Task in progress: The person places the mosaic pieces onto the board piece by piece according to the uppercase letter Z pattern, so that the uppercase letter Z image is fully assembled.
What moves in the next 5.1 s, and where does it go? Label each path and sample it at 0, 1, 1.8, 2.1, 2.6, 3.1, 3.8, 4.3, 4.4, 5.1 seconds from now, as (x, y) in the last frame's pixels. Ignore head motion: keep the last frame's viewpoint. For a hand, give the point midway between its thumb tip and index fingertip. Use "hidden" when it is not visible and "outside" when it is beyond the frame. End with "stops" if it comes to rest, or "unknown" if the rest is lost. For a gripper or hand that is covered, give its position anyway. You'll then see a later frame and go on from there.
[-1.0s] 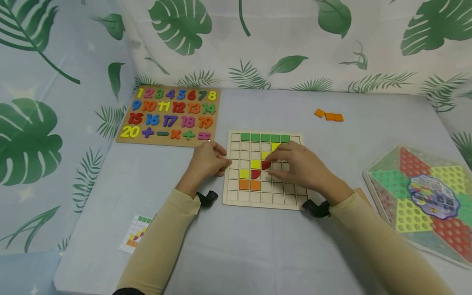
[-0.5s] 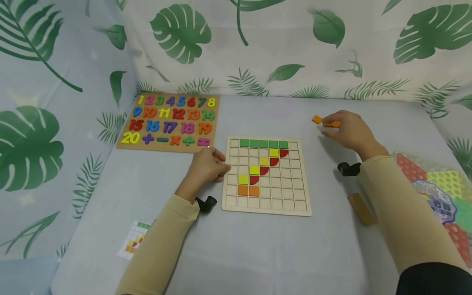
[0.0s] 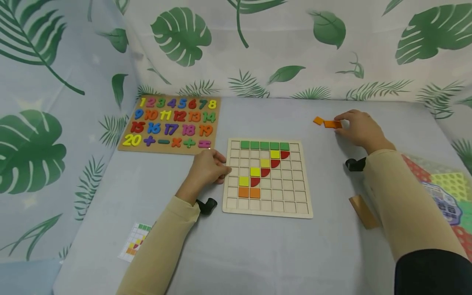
orange square mosaic tile: (338, 125) (324, 135) (272, 188) (266, 194) stops
orange square mosaic tile: (329, 124) (329, 124) (329, 124) (329, 124) (329, 124) (329, 124) (328, 124) (328, 124) (328, 124) (322, 133)
right hand: (344, 126) (330, 136) (278, 189) (272, 194) (272, 194) (271, 194) (324, 132) (335, 125) (335, 124) (330, 133)

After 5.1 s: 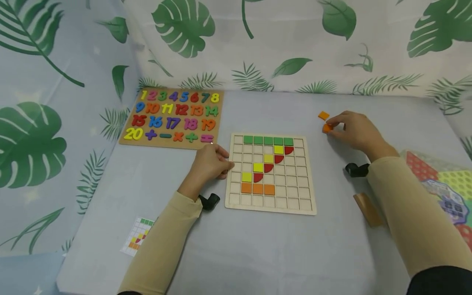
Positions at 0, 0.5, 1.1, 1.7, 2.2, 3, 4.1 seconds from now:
orange square mosaic tile: (327, 129) (301, 156) (282, 190) stops
orange square mosaic tile: (324, 116) (324, 116) (324, 116) (324, 116) (324, 116) (323, 116) (305, 151)
right hand: (336, 129) (310, 158) (290, 191) (296, 176) (322, 136) (331, 117) (314, 153)

